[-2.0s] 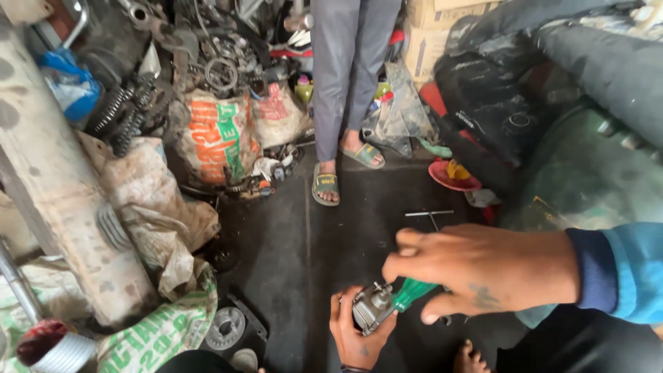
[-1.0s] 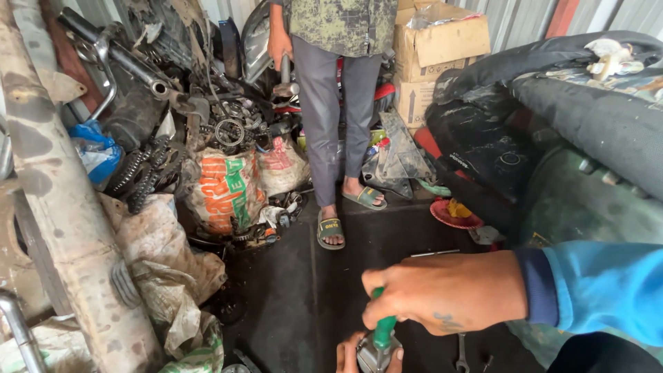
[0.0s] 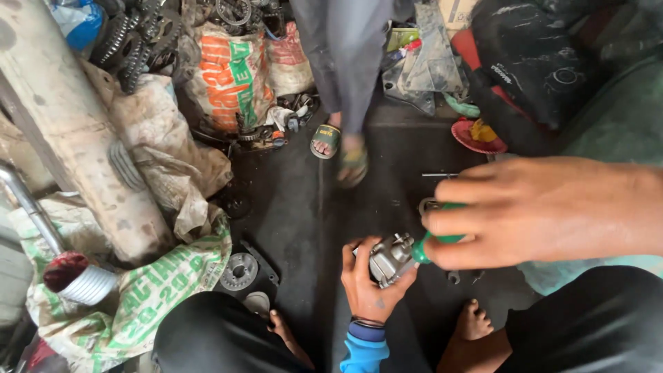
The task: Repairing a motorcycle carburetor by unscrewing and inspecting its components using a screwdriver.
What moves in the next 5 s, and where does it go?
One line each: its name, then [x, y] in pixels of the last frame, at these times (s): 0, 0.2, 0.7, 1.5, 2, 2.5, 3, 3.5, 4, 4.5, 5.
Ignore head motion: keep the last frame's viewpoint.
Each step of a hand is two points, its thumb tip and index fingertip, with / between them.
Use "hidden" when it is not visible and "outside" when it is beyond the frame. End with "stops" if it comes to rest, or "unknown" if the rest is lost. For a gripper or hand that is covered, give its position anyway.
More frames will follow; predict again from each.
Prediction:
silver metal carburetor: [392, 260] [386, 257] [383, 255] [378, 252] [379, 254] [382, 253] [382, 247] [383, 251] [383, 251] [377, 250] [377, 249]
green-handled screwdriver: [425, 249] [433, 250] [446, 241] [445, 245] [454, 255] [450, 257] [448, 252] [468, 266] [463, 264] [444, 261] [451, 259]
left hand: [411, 263]/[380, 237] [410, 257]/[374, 236] [408, 255]/[371, 237] [404, 257]/[370, 236] [402, 255]/[369, 233] [406, 255]/[372, 233] [406, 251]/[372, 229] [404, 253]/[375, 231] [403, 249]/[371, 230] [399, 247]/[367, 230] [398, 247]/[366, 230]
right hand: [494, 249]/[454, 246] [465, 258]/[461, 240] [507, 248]/[464, 225] [503, 261]/[463, 233] [485, 274]/[465, 243] [509, 271]/[463, 251] [517, 254]/[452, 244] [499, 296]/[479, 258] [483, 260]/[493, 257] [521, 249]/[460, 250] [508, 265]/[470, 235]

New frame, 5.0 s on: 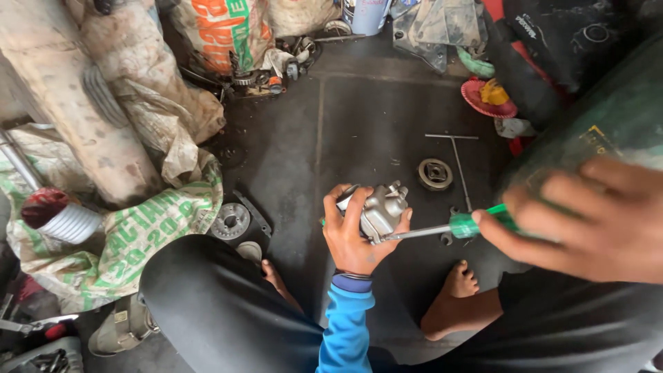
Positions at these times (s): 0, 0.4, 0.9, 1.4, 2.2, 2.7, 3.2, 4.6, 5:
silver metal carburetor: [381, 211] [376, 211] [379, 208] [361, 205] [366, 210] [370, 209] [364, 203] stops
green-handled screwdriver: [464, 226] [459, 223] [443, 215] [427, 205] [441, 215] [437, 209] [434, 190] [417, 181] [422, 190]
left hand: [404, 211]/[370, 191] [398, 207]/[364, 189] [400, 206]/[362, 187] [387, 202]/[348, 185] [391, 206]/[354, 189] [392, 204]/[356, 187] [390, 199]/[350, 182] stops
right hand: [527, 235]/[489, 200] [483, 232]/[481, 199] [503, 220]/[456, 202] [529, 217]/[438, 186] [511, 236]/[466, 194] [498, 186]/[468, 175] [516, 176]/[484, 152] [476, 146]/[468, 124] [466, 141]/[506, 158]

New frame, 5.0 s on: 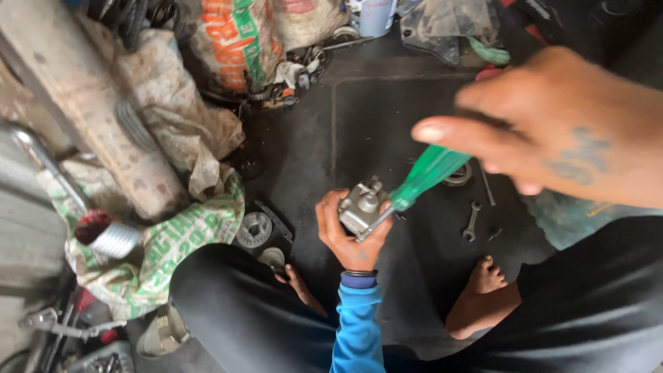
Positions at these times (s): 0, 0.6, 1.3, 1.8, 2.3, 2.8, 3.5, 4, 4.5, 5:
silver metal carburetor: [363, 208] [361, 209] [359, 204] [360, 206] [378, 212] [387, 210] [393, 216] [384, 212] [382, 213] [393, 225]
green-handled screwdriver: [407, 194] [403, 201] [402, 192] [403, 193] [438, 210] [469, 205] [475, 224] [467, 226] [469, 240] [475, 259]
left hand: [387, 204]/[347, 190] [386, 208]/[344, 190] [383, 203]/[345, 187] [384, 205]/[346, 189] [404, 214]/[368, 189] [408, 218]/[375, 188] [413, 221]/[383, 191] [407, 215]/[378, 188] [403, 217]/[377, 191] [406, 235]/[388, 202]
right hand: [443, 145]/[486, 157] [430, 189]/[466, 183] [442, 189]/[415, 147] [440, 186]/[433, 157] [517, 195]/[448, 199] [513, 221]/[475, 187] [502, 247]/[476, 199] [508, 249]/[472, 221] [523, 244]/[478, 237] [490, 264]/[490, 262]

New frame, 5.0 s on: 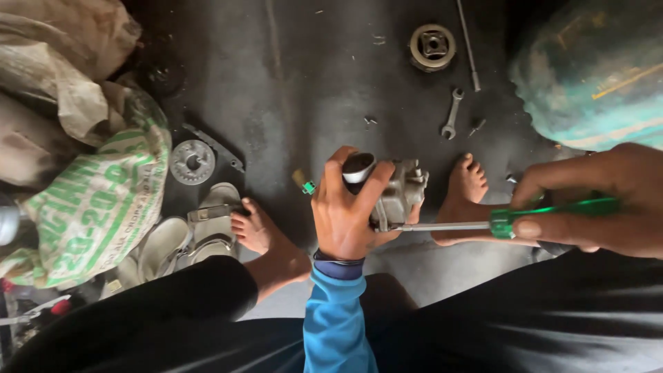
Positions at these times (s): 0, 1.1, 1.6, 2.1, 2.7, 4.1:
silver metal carburetor: [394, 192] [394, 202] [389, 216] [387, 220] [383, 222] [380, 224]
green-handled screwdriver: [502, 224] [486, 215] [473, 215] [471, 222] [466, 232] [455, 226]
left hand: [411, 202]/[387, 161] [412, 212]/[388, 172] [402, 239]/[390, 189] [402, 244]/[385, 195] [397, 247]/[384, 199] [392, 245]/[383, 200]
right hand: [526, 236]/[522, 226] [494, 229]/[485, 228] [510, 228]/[476, 199] [489, 244]/[472, 202] [483, 249]/[466, 242] [476, 245]/[457, 209]

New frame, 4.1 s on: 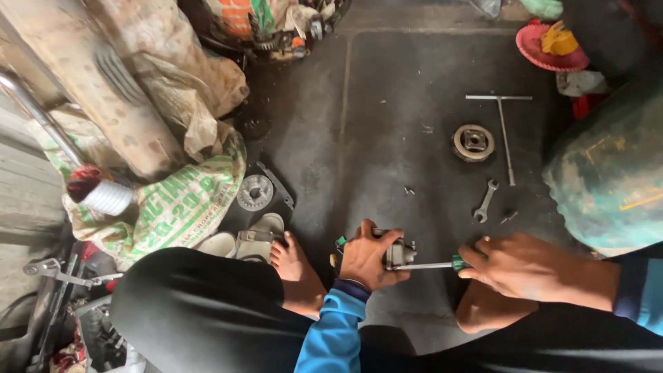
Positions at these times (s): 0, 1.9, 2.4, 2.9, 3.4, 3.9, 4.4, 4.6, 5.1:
silver metal carburetor: [396, 252] hidden hidden [400, 209] [430, 205] [437, 189] [424, 212] [427, 207] [419, 218]
green-handled screwdriver: [459, 263] hidden hidden [449, 210] [477, 174] [499, 155] [476, 188] [477, 189] [464, 206]

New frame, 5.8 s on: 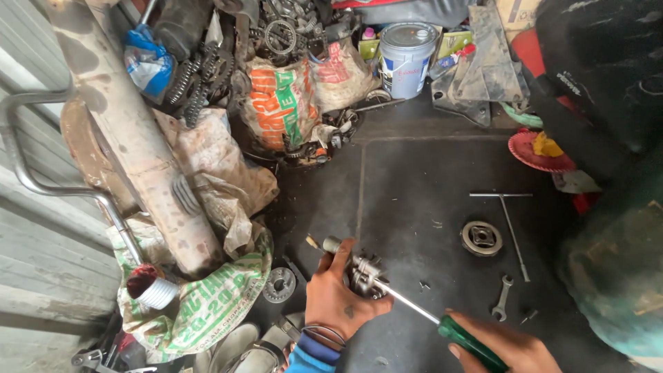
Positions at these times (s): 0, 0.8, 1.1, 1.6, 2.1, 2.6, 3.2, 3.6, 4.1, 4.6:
silver metal carburetor: [363, 273] [352, 273] [352, 272] [353, 263] [356, 255] [350, 254] [350, 254] [354, 253] stops
green-handled screwdriver: [448, 327] [433, 320] [432, 321] [425, 328] [426, 341] [416, 341] [413, 332] [419, 324] [411, 336] [411, 338]
left hand: [390, 298]/[351, 238] [378, 302]/[338, 236] [374, 302]/[341, 234] [379, 291]/[340, 228] [381, 290]/[347, 226] [377, 282]/[337, 226] [375, 280]/[338, 225] [379, 275]/[342, 222] [383, 277]/[346, 222] [380, 283]/[351, 226]
right hand: [457, 347]/[454, 310] [450, 337]/[436, 306] [438, 338]/[436, 306] [431, 343]/[440, 328] [421, 359]/[430, 346] [425, 352]/[419, 349] [429, 333]/[420, 337] [420, 340]/[432, 317] [408, 349]/[421, 346] [425, 335]/[423, 340]

